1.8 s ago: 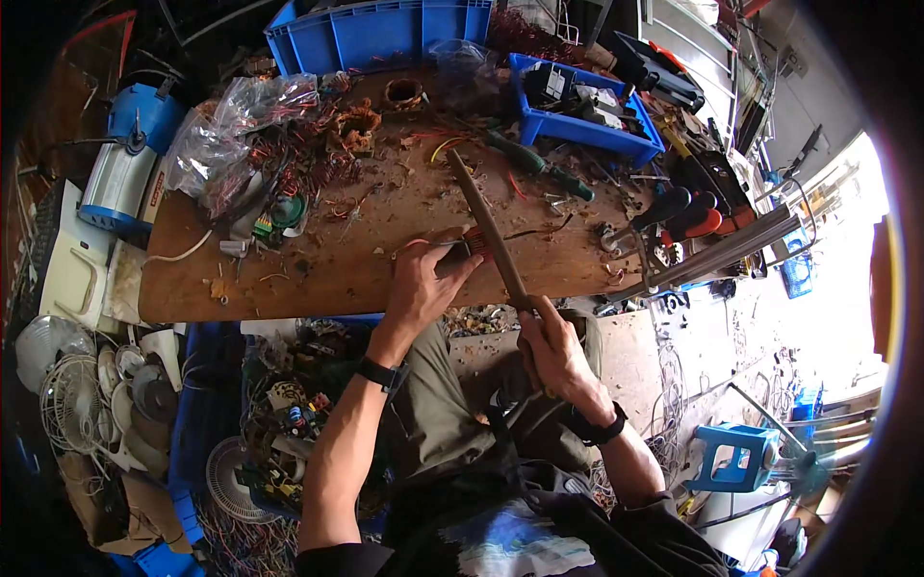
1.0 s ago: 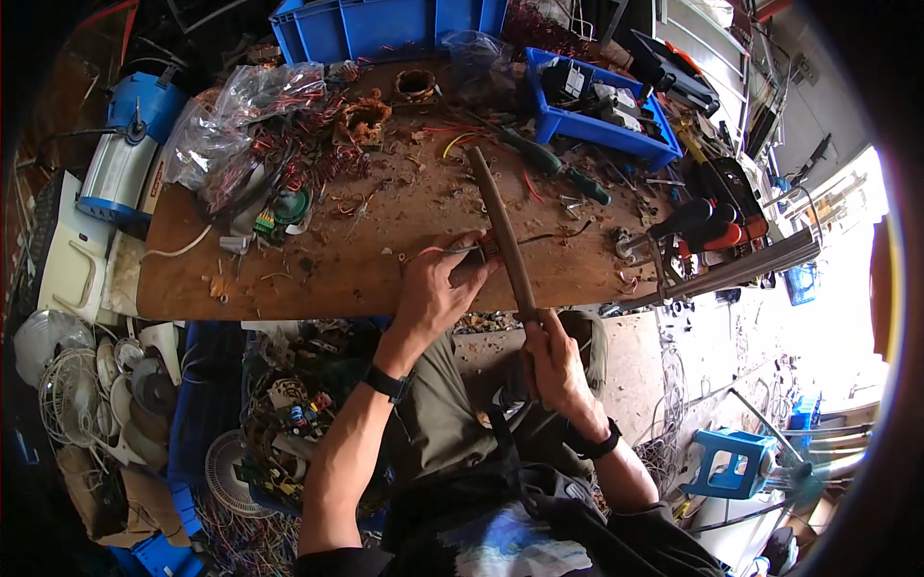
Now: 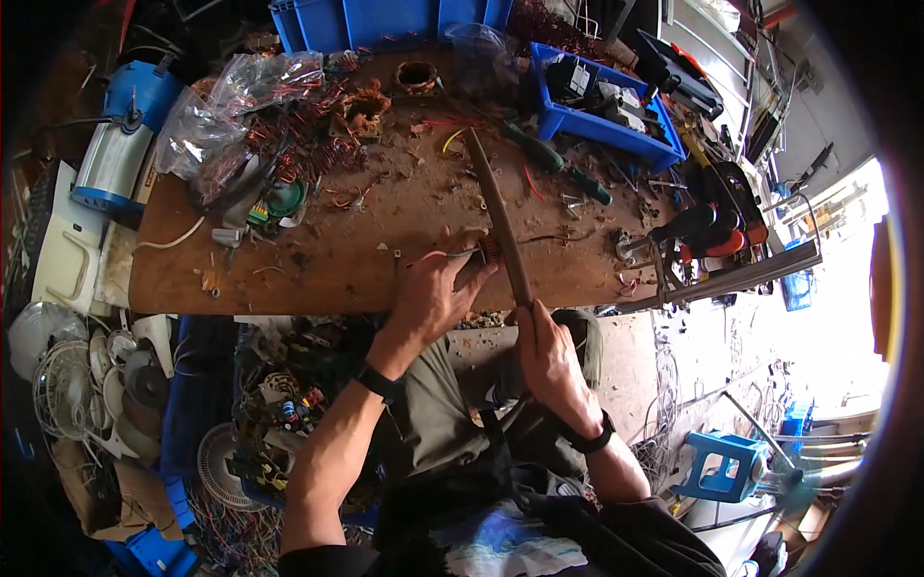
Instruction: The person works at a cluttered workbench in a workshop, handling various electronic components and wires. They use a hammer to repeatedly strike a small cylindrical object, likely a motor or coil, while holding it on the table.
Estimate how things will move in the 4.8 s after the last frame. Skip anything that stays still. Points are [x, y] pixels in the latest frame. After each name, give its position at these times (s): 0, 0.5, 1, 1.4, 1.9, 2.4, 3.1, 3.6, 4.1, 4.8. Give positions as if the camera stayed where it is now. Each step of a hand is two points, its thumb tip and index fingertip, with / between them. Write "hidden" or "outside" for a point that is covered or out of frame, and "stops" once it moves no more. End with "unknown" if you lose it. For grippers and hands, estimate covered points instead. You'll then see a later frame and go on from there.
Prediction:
long flat metal file: [507, 242] [525, 301] [519, 284] [506, 232] [523, 280] [531, 310] [506, 232] [516, 262] [536, 305] [551, 254]
right hand: [521, 322]/[525, 319] [534, 381]/[540, 368] [527, 365]/[535, 355] [523, 314]/[527, 309] [535, 363]/[540, 353] [538, 390]/[547, 373] [524, 305]/[526, 304] [529, 347]/[536, 333] [545, 382]/[550, 370] [551, 336]/[547, 344]

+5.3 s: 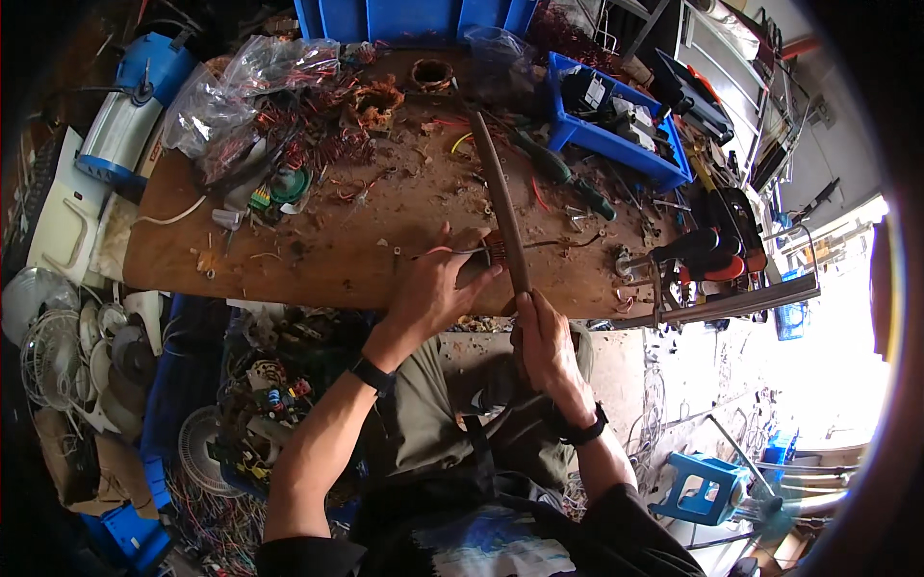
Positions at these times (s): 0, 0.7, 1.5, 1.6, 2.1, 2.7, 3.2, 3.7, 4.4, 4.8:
long flat metal file: [508, 228] [511, 224] [511, 224] [516, 243] [513, 229] [511, 228] [517, 239] [511, 228] [513, 245] [517, 252]
right hand: [527, 300]/[517, 313] [522, 305]/[524, 303] [521, 308]/[526, 305] [525, 331]/[530, 323] [521, 318]/[528, 304] [522, 316]/[529, 300] [527, 329]/[531, 318] [522, 309]/[526, 305] [526, 331]/[533, 322] [528, 341]/[537, 331]

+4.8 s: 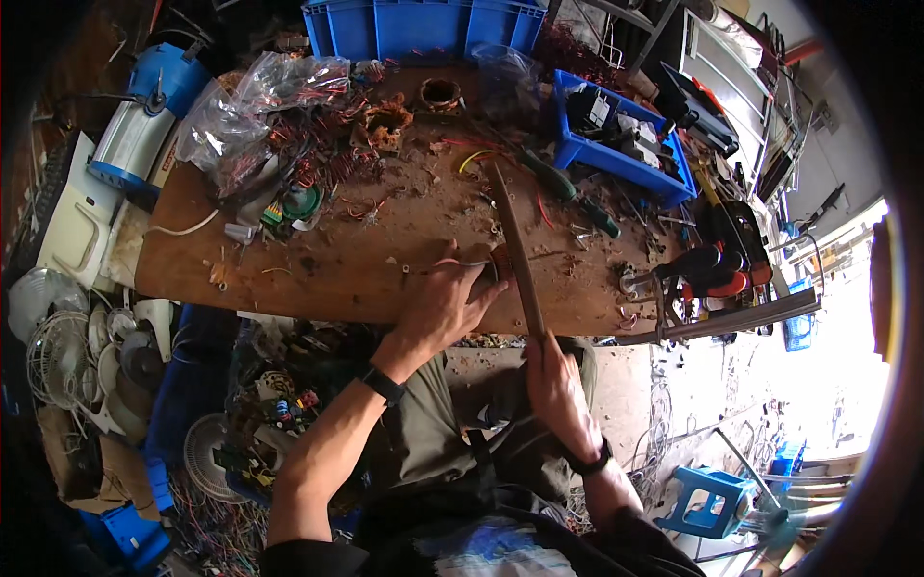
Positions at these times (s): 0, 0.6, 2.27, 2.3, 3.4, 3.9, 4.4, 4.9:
long flat metal file: [523, 270] [526, 273] [545, 344] [544, 344] [526, 259] [527, 263] [535, 305] [532, 279]
left hand: [503, 290]/[493, 250] [510, 289]/[505, 249] [505, 290]/[501, 250] [506, 291]/[502, 251] [507, 293]/[504, 254] [509, 294]/[504, 254] [508, 294]/[507, 263] [508, 293]/[507, 262]
right hand: [532, 357]/[541, 347] [532, 357]/[541, 347] [539, 420]/[556, 397] [539, 417]/[554, 394] [531, 339]/[537, 336] [540, 339]/[536, 343] [534, 386]/[545, 371] [532, 369]/[548, 346]

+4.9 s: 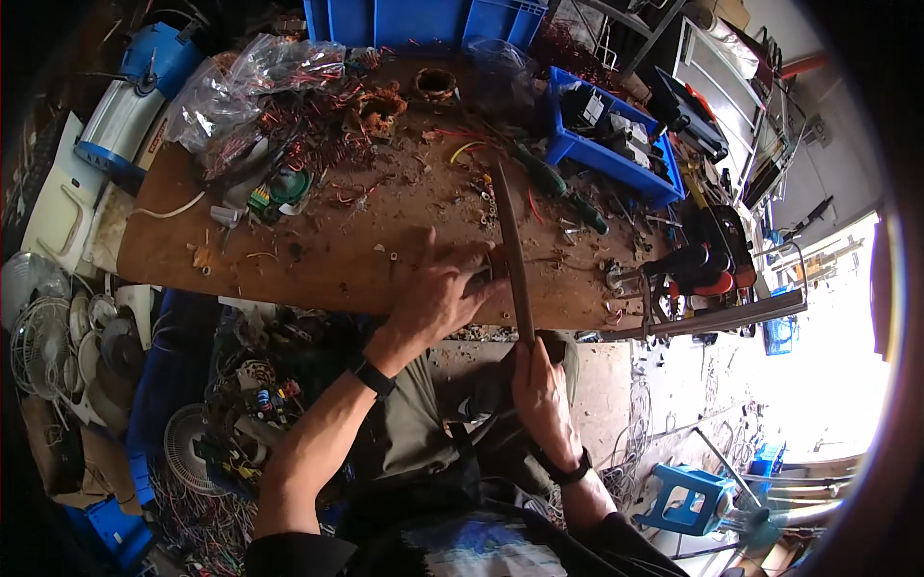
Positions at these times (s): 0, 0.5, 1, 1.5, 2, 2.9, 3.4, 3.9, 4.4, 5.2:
long flat metal file: [517, 271] [509, 242] [517, 287] [525, 326] [528, 325] [509, 253] [525, 303] [533, 335] [529, 309] [530, 328]
right hand: [515, 361]/[532, 339] [516, 330]/[525, 316] [522, 369]/[531, 364] [525, 401]/[538, 391] [528, 400]/[540, 386] [520, 339]/[529, 338] [527, 376]/[535, 375] [533, 407]/[541, 398] [528, 384]/[535, 382] [530, 399]/[539, 398]

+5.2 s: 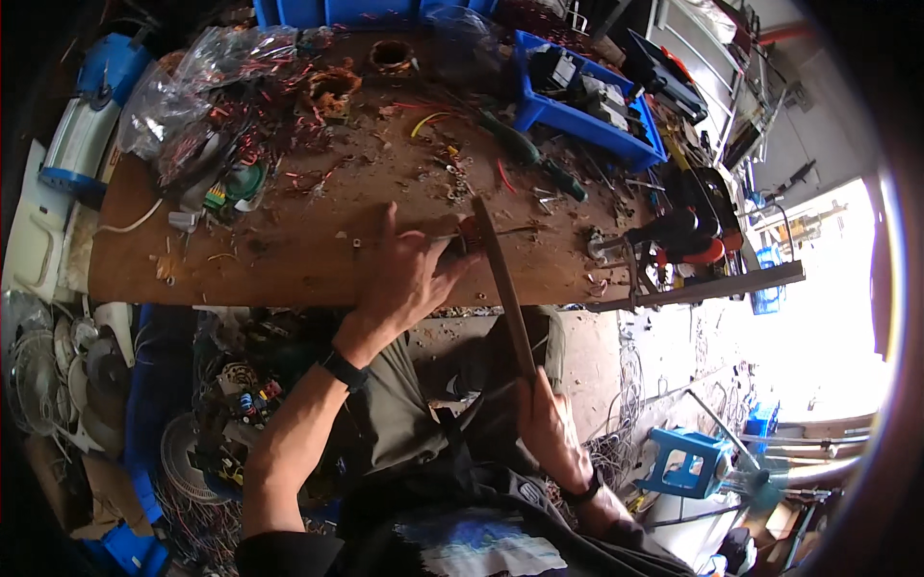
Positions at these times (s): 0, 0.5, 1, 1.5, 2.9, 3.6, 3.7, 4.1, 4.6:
long flat metal file: [511, 306] [513, 306] [495, 253] [486, 225] [493, 236] [490, 228] [490, 228] [489, 224] [490, 218]
right hand: [517, 380]/[526, 378] [517, 383]/[527, 375] [509, 338]/[515, 337] [498, 309]/[510, 307] [515, 318]/[513, 319] [509, 304]/[507, 313] [510, 303]/[508, 312] [512, 298]/[507, 310] [514, 289]/[503, 305]

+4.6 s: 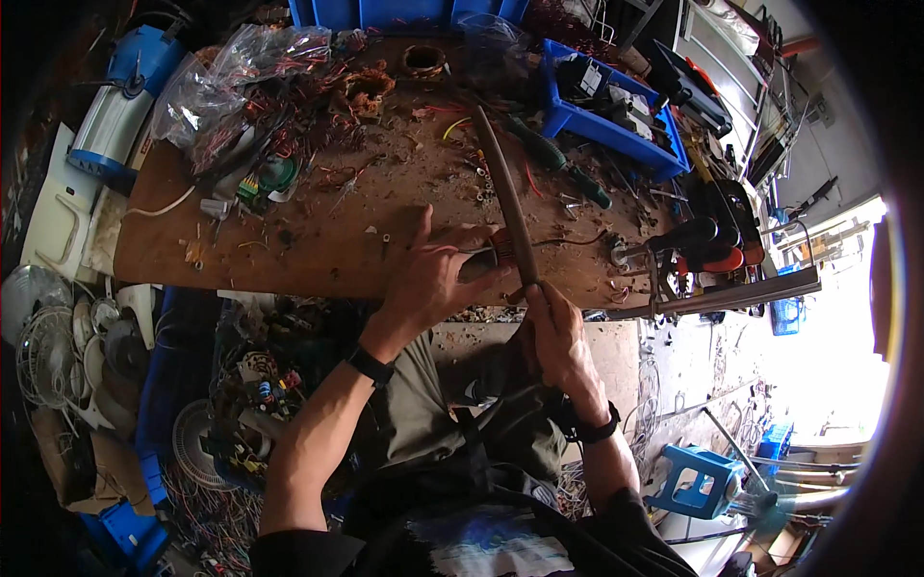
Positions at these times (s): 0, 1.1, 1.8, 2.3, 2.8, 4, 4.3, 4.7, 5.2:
long flat metal file: [515, 219] [518, 251] [521, 275] [508, 201] [530, 308] [515, 228] [534, 317] [510, 223] [520, 243]
left hand: [503, 273]/[496, 239] [500, 278]/[504, 237] [498, 277]/[495, 233] [484, 270]/[489, 228] [498, 273]/[496, 225] stops
right hand: [536, 290]/[525, 306] [527, 338]/[533, 332] [526, 363]/[538, 352] [520, 289]/[525, 287] [533, 387]/[546, 371] [523, 316]/[532, 302] [536, 395]/[548, 377] [519, 312]/[531, 294] [528, 334]/[532, 320]

